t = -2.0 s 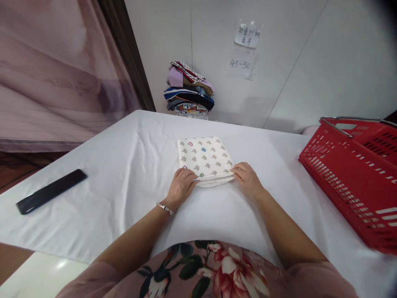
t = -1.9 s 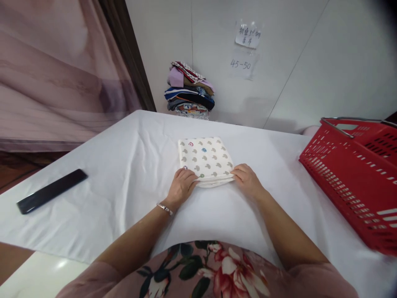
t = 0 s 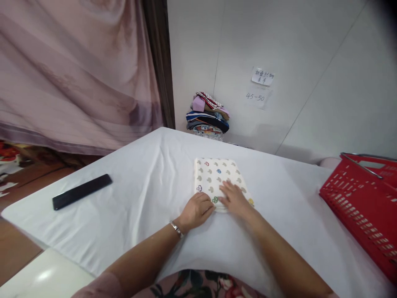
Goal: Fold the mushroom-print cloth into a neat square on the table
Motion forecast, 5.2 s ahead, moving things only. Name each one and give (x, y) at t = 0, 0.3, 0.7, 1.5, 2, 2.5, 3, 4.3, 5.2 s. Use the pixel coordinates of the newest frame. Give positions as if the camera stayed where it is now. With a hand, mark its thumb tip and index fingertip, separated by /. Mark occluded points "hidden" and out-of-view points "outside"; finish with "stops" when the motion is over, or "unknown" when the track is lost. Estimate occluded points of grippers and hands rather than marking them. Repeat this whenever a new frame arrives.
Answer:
white mushroom-print cloth: (220, 182) (221, 182) (219, 184) (219, 183) (231, 184) (235, 183) (233, 182) (229, 187) (228, 187)
left hand: (214, 206)/(213, 210) (215, 182)/(215, 177) (211, 182)/(210, 174) (207, 181)/(203, 173) (224, 212)/(222, 198) (217, 182)/(216, 175) (211, 174)/(206, 173) (218, 193)/(216, 184) (220, 186)/(216, 175)
right hand: (222, 195)/(220, 187) (220, 201)/(218, 190) (225, 176)/(224, 169) (236, 189)/(236, 180) (259, 177)/(255, 171) (229, 200)/(229, 189) (236, 213)/(233, 197) (236, 209)/(236, 195) (235, 191)/(237, 182)

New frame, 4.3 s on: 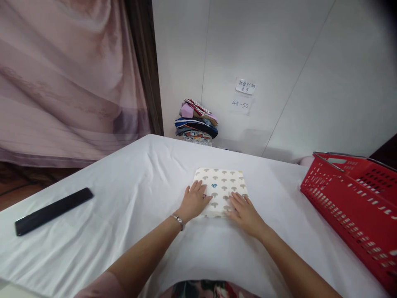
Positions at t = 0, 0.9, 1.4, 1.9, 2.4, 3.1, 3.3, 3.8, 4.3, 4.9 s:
white mushroom-print cloth: (220, 191) (219, 191) (220, 193) (220, 193) (221, 193) (218, 180) (224, 151) (211, 191) stops
left hand: (210, 198)/(207, 189) (211, 191)/(207, 181) (210, 190)/(206, 181) (205, 177)/(197, 173) (209, 170)/(210, 169) (208, 153)/(211, 146) (202, 140)/(203, 130) (177, 207)/(189, 200) (188, 206)/(193, 201) (194, 205)/(196, 201)
right hand: (228, 213)/(227, 198) (226, 195)/(228, 186) (234, 190)/(237, 182) (234, 182)/(240, 173) (237, 177)/(238, 171) (248, 170)/(245, 165) (250, 156)/(254, 147) (238, 210)/(235, 206) (234, 211)/(227, 206) (233, 214)/(227, 212)

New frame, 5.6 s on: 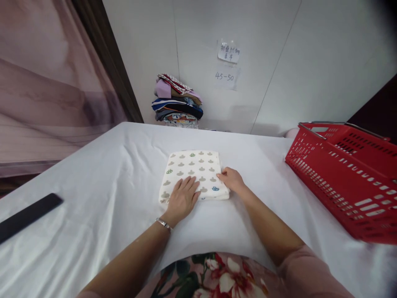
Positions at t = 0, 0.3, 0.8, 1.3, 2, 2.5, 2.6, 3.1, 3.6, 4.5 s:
white mushroom-print cloth: (194, 175) (194, 175) (194, 176) (194, 176) (194, 176) (194, 175) (194, 175) (195, 175) (194, 175) (186, 172)
left hand: (199, 192)/(200, 183) (198, 193)/(200, 185) (197, 194)/(200, 186) (197, 194)/(200, 186) (197, 194)/(199, 186) (196, 193)/(200, 186) (196, 193)/(200, 186) (196, 193)/(200, 186) (198, 201)/(202, 187) (201, 209)/(201, 198)
right hand: (218, 175)/(222, 177) (223, 175)/(224, 179) (220, 174)/(224, 176) (220, 173)/(223, 176) (217, 162)/(220, 165) (217, 158)/(220, 161) (217, 156)/(219, 159) (220, 162)/(221, 163) (221, 178)/(223, 169) (204, 186)/(199, 183)

